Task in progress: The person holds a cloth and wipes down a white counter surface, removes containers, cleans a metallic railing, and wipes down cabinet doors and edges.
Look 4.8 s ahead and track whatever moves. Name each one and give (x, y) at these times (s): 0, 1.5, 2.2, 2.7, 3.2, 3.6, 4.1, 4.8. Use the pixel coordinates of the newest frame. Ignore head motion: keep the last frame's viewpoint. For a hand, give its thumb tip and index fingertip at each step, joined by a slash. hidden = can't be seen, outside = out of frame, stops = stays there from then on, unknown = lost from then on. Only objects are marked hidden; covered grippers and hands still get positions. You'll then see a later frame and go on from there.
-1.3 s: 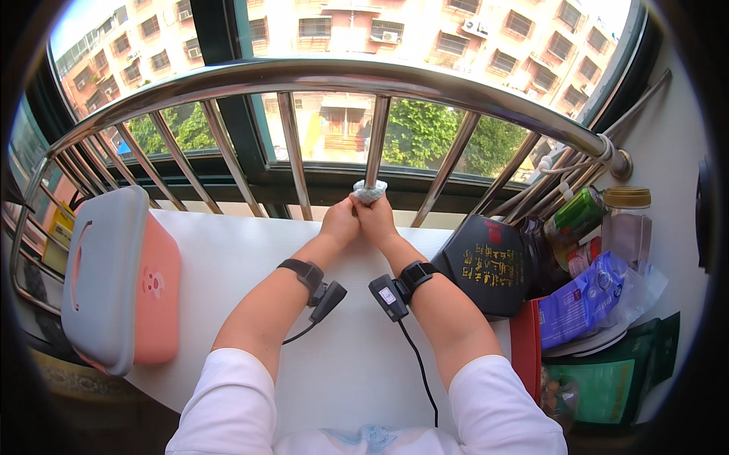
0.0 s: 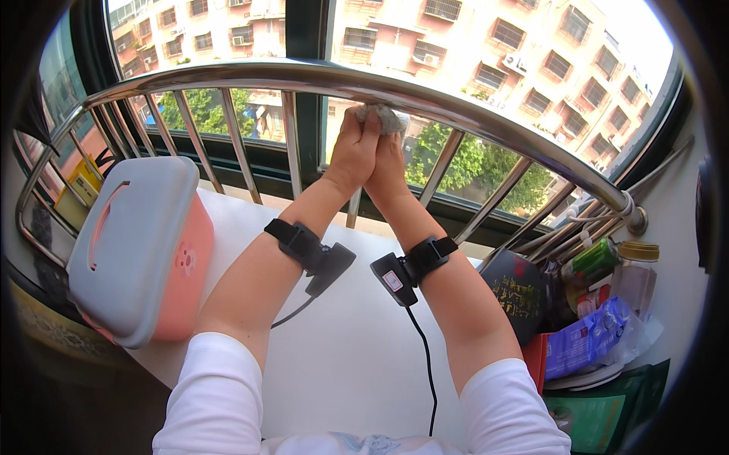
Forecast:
light gray-blue cloth: (384, 118) (304, 101) (300, 110) (313, 189) (303, 103) (310, 204) (356, 309) (183, 296)
pink storage box with gray lid: (142, 253) (142, 253) (142, 253) (142, 253) (142, 253) (142, 253) (158, 240) (142, 232)
left hand: (372, 127)/(371, 126) (271, 99)/(270, 92) (312, 119)/(291, 115) (314, 188)/(298, 190) (302, 101)/(292, 111) (317, 200)/(297, 191) (96, 234)/(80, 220) (75, 232)/(100, 225)
right hand: (354, 153)/(362, 127) (285, 116)/(304, 105) (285, 151)/(291, 129) (297, 205)/(303, 198) (298, 132)/(304, 125) (316, 218)/(322, 213) (359, 302)/(353, 298) (180, 269)/(175, 285)

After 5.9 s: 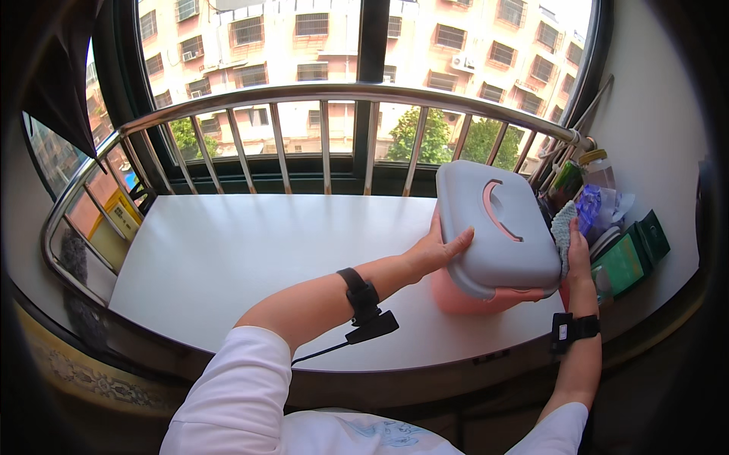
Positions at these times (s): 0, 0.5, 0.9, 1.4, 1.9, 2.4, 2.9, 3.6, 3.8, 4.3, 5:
light gray-blue cloth: (563, 233) (362, 201) (293, 169) (324, 119) (330, 174) (332, 173) (331, 136) (266, 119) (283, 128) (286, 184) (281, 165)
left hand: (474, 231)/(445, 215) (340, 174)/(357, 186) (278, 154)/(273, 160) (318, 111)/(322, 107) (330, 174)/(327, 168) (332, 174)/(328, 175) (333, 134)/(328, 128) (270, 116)/(271, 112) (279, 140)/(282, 142) (290, 186)/(292, 183) (273, 169)/(272, 173)
right hand: (582, 216)/(572, 216) (345, 185)/(346, 175) (328, 166)/(329, 162) (320, 125)/(334, 113) (324, 186)/(336, 182) (325, 184)/(336, 177) (323, 149)/(335, 138) (269, 120)/(285, 108) (276, 145)/(289, 138) (291, 188)/(296, 179) (279, 169)/(289, 159)

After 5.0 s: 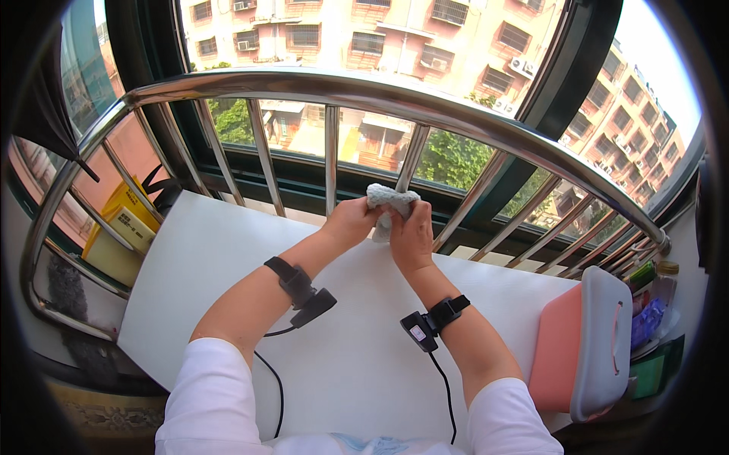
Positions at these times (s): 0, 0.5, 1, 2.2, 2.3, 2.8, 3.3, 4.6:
light gray-blue cloth: (390, 202) (328, 124) (330, 208) (288, 196) (287, 197) (253, 146) (206, 165) (241, 160)
left hand: (377, 206)/(370, 206) (323, 142)/(332, 142) (330, 221)/(329, 220) (292, 200)/(284, 195) (293, 203)/(286, 196) (242, 130)/(239, 129) (204, 144)/(201, 145) (249, 159)/(249, 159)
right hand: (389, 210)/(406, 200) (325, 145)/(339, 130) (335, 216)/(340, 208) (291, 202)/(294, 198) (293, 202)/(294, 198) (268, 201)/(273, 164) (320, 121)/(319, 70) (320, 106)/(331, 62)

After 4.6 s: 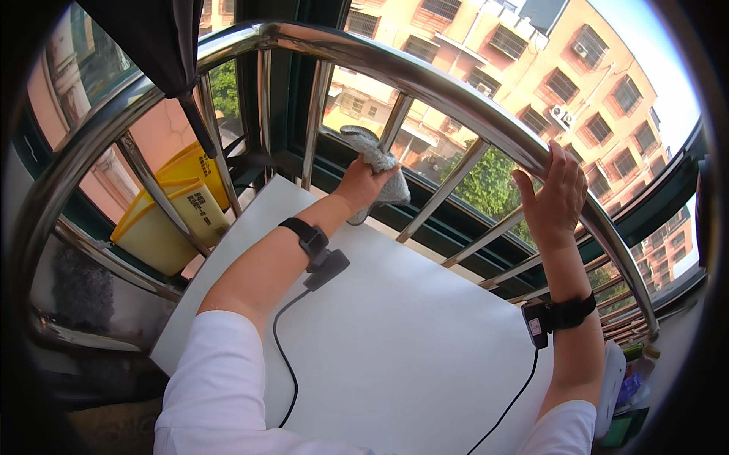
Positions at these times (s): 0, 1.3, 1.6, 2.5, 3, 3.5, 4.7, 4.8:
light gray-blue cloth: (378, 171) (304, 148) (264, 79) (258, 131) (255, 236) (254, 287) (170, 155) (165, 153)
left hand: (396, 176)/(384, 171) (311, 121)/(290, 120) (284, 71)/(273, 59) (279, 139)/(268, 131) (318, 253)/(292, 226) (146, 361)/(128, 343) unknown
right hand: (520, 173)/(554, 146) (523, 173)/(556, 148) (521, 170)/(554, 146) (520, 167)/(553, 145) (348, 258)/(368, 196) (244, 264)/(240, 249) (170, 163)/(184, 116) (170, 166)/(180, 129)

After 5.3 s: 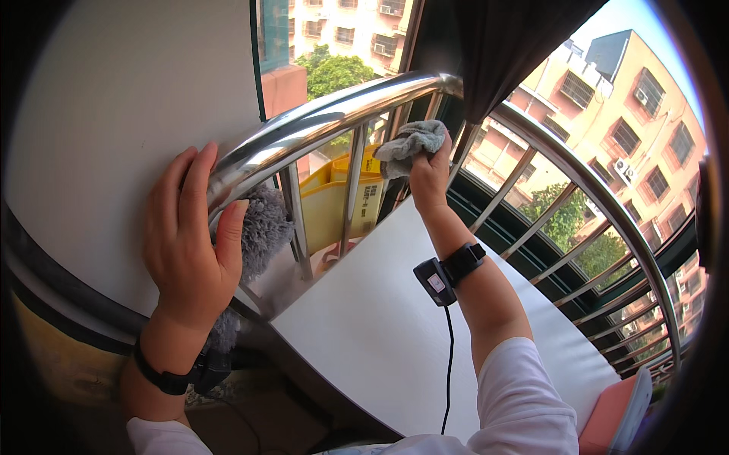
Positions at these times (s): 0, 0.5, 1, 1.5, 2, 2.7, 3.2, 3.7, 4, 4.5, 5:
light gray-blue cloth: (410, 146) (390, 192) (432, 188) (330, 286) (467, 256) (508, 271) (362, 270) (462, 392) (576, 366) (507, 277) (377, 299)
left hand: (229, 202)/(210, 152) (239, 208)/(212, 155) (243, 186)/(222, 141) (230, 189)/(217, 151) (230, 182)/(220, 144) (225, 170)/(221, 130) (227, 169)/(221, 128) (370, 380)/(378, 358) (368, 349)/(362, 328) (371, 356)/(365, 337) (356, 373)/(344, 343)
right hand: (418, 140)/(430, 118) (386, 197)/(392, 182) (444, 205)/(441, 180) (318, 325)/(301, 303) (440, 266)/(442, 244) (509, 266)/(516, 252) (340, 292)/(338, 263) (487, 404)/(487, 384) (570, 366)/(581, 358) (496, 280)/(508, 264) (368, 320)/(364, 292)

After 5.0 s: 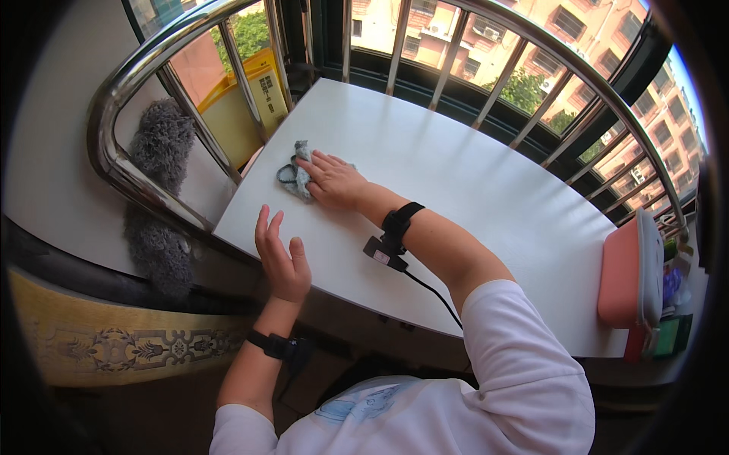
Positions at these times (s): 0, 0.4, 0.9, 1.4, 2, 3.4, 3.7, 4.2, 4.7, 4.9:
light gray-blue cloth: (304, 174) (321, 308) (398, 156) (259, 213) (261, 227) (445, 309) (415, 314) (411, 313) (353, 352) (348, 356)
left hand: (289, 236)/(270, 212) (212, 295)/(200, 253) (235, 334)/(223, 305) (220, 359)/(205, 333) (231, 372)/(220, 349) (307, 386)/(306, 370) (310, 384)/(308, 372) (318, 383)/(315, 371) (351, 356)/(352, 340) (338, 354)/(343, 338)
right hand: (302, 197)/(290, 172) (373, 274)/(349, 258) (382, 160)/(383, 141) (274, 182)/(258, 173) (281, 265)/(275, 257) (442, 325)/(433, 316) (417, 321)/(402, 314) (402, 332)/(398, 327) (363, 343)/(369, 344) (365, 348)/(373, 345)

